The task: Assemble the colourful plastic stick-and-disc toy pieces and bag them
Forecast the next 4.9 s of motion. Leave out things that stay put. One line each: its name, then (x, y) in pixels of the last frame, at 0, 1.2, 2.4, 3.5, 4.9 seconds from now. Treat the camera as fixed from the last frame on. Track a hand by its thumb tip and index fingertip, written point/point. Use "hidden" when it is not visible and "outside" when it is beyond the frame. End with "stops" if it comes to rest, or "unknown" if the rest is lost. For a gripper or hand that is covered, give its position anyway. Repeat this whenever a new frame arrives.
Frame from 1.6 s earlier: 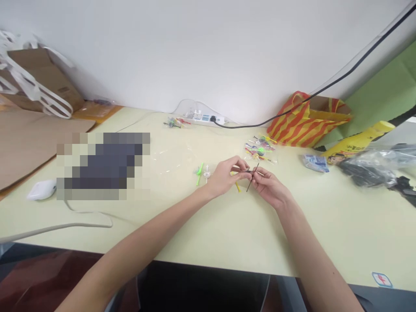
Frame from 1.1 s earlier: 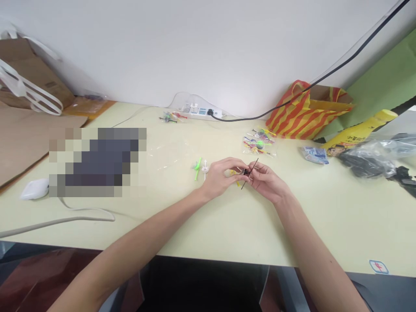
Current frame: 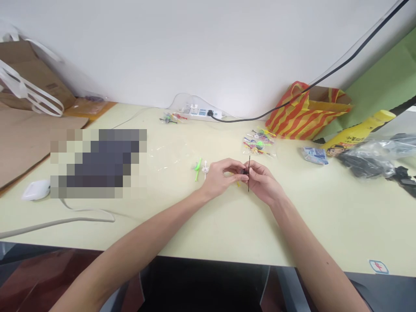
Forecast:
black stick-and-disc toy: (247, 172) (244, 169) (231, 174) stops
green stick-and-disc toy: (198, 167) (198, 167) (194, 172) (191, 153) (191, 157)
clear plastic bag: (169, 155) (169, 155) (165, 163) (167, 164) (166, 170)
left hand: (250, 179)/(246, 170) (250, 175)/(243, 165) (180, 157)/(184, 152) (187, 162)/(190, 154) (187, 157)/(182, 167)
right hand: (248, 169)/(247, 171) (244, 164)/(244, 169) (190, 173)/(195, 170) (196, 157)/(196, 153) (196, 157)/(194, 154)

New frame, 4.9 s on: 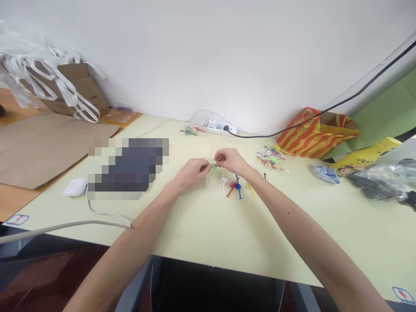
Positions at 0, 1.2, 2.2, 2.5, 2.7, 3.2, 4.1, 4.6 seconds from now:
green stick-and-disc toy: (213, 166) (210, 174) (204, 169) hidden hidden hidden hidden hidden
white stick-and-disc toy: (224, 180) (224, 180) (224, 180) (224, 180) (224, 180) (224, 180) (225, 185) (231, 165)
right hand: (217, 166)/(215, 164) (212, 169)/(210, 165) (210, 172)/(209, 171) (209, 172)/(206, 170) (209, 172)/(207, 171) (208, 175)/(206, 172) (224, 190)/(228, 182) (229, 172)/(231, 167)

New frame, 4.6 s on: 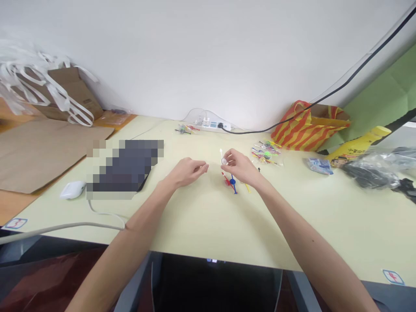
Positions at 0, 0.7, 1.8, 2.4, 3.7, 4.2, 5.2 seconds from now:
white stick-and-disc toy: (224, 161) (214, 170) (201, 172) hidden hidden hidden hidden
red stick-and-disc toy: (228, 182) (228, 182) (228, 182) hidden (228, 181) (220, 177) (210, 168)
left hand: (207, 167)/(204, 175) (199, 158)/(194, 173) (202, 161)/(197, 173) (205, 163)/(197, 175) (211, 169)/(200, 178) (209, 167)/(196, 176) (207, 163)/(202, 173)
right hand: (222, 168)/(224, 163) (219, 173)/(217, 174) (209, 170)/(211, 166) (199, 176)/(199, 177) (228, 182)/(232, 178) (219, 182)/(221, 183) (210, 171)/(205, 175)

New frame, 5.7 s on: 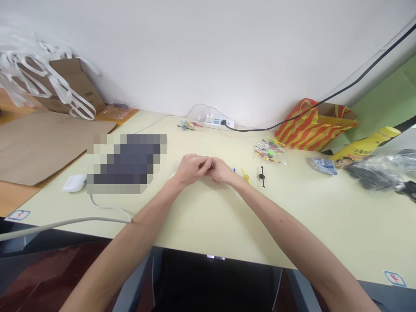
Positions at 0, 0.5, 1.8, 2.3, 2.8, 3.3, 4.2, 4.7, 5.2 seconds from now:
green stick-and-disc toy: hidden hidden hidden hidden (176, 174) (177, 171) (177, 167) (179, 169) (188, 173)
blue stick-and-disc toy: (235, 172) hidden (222, 173) (210, 170) (180, 169) (185, 160) (182, 160) (186, 160) (195, 163)
yellow stick-and-disc toy: (246, 177) (246, 177) (246, 177) (246, 177) (246, 177) (246, 177) (246, 176) (232, 176) (229, 174)
clear plastic bag: (191, 172) (189, 172) (191, 172) (190, 172) (190, 173) (192, 172) (192, 171) (195, 171) (202, 175)
left hand: (210, 161)/(202, 171) (210, 160)/(202, 171) (212, 160)/(203, 172) (211, 160)/(204, 172) (214, 163)/(206, 174) (212, 163)/(205, 174) (218, 169)/(206, 177) (219, 167)/(207, 177) (227, 176)/(215, 183)
right hand: (204, 173)/(201, 176) (207, 170)/(202, 173) (234, 175)/(225, 177) (215, 173)/(210, 175) (206, 176)/(206, 170) (206, 174)/(205, 172) (246, 180)/(249, 181) (230, 180)/(227, 175) (229, 176)/(219, 177)

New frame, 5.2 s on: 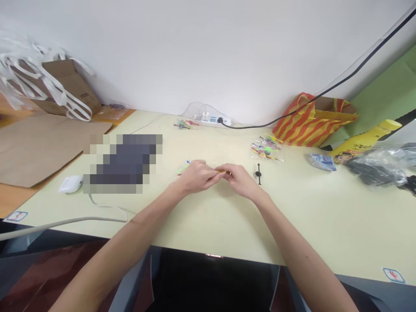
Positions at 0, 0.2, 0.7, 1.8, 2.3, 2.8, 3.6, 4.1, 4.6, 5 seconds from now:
black stick-and-disc toy: (258, 173) (258, 173) (258, 173) (258, 173) (252, 174) (230, 171) hidden hidden hidden (204, 180)
blue stick-and-disc toy: (188, 162) (187, 163) (183, 164) (182, 167) hidden hidden hidden hidden hidden (209, 173)
clear plastic bag: (196, 174) (196, 175) (192, 175) (192, 173) (192, 169) (196, 172) (200, 177) (203, 180) (203, 180) (207, 180)
left hand: (221, 175)/(210, 182) (218, 171)/(207, 179) (217, 170)/(206, 179) (218, 170)/(205, 180) (211, 161)/(203, 169) (216, 168)/(205, 176) (222, 174)/(212, 181) (224, 175)/(213, 184) (224, 176)/(213, 185) (211, 159)/(214, 156)
right hand: (224, 175)/(214, 175) (217, 176)/(214, 179) (209, 176)/(208, 178) (259, 177)/(272, 174) (262, 178)/(261, 186) (235, 169)/(240, 171) (219, 178)/(215, 180) (217, 183)/(221, 191) (214, 185)/(216, 191) (221, 175)/(216, 179)

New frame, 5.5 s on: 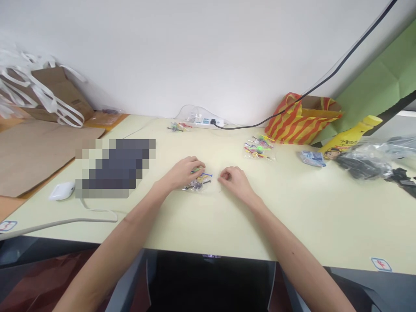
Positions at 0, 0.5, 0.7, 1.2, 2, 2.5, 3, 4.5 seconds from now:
black stick-and-disc toy: (197, 185) (204, 198) (209, 190) (214, 186) (217, 182) stops
green stick-and-disc toy: hidden (190, 195) (193, 192) (201, 194) (206, 192) (206, 192) (205, 196) (206, 192)
white stick-and-disc toy: hidden (197, 198) (202, 196) (211, 194) (215, 190) stops
blue stick-and-disc toy: (205, 175) (200, 186) (199, 181) (199, 184) (205, 182) (204, 183) (203, 187) (206, 184)
yellow stick-and-disc toy: hidden hidden (203, 184) (208, 182) stops
clear plastic bag: (201, 183) (202, 192) (202, 186) (208, 186) (209, 182) stops
left hand: (205, 170)/(205, 170) (217, 177)/(215, 179) (214, 169)/(210, 171) (212, 164)/(212, 165) (207, 158)/(206, 164) (205, 156)/(203, 161) (203, 154)/(203, 160) (206, 159)/(206, 159)
right hand: (220, 179)/(221, 179) (217, 169)/(217, 168) (219, 174)/(223, 158) (227, 166)/(230, 164) (224, 166)/(224, 168) (226, 163)/(226, 164) (222, 168)/(221, 169) (227, 166)/(222, 162)

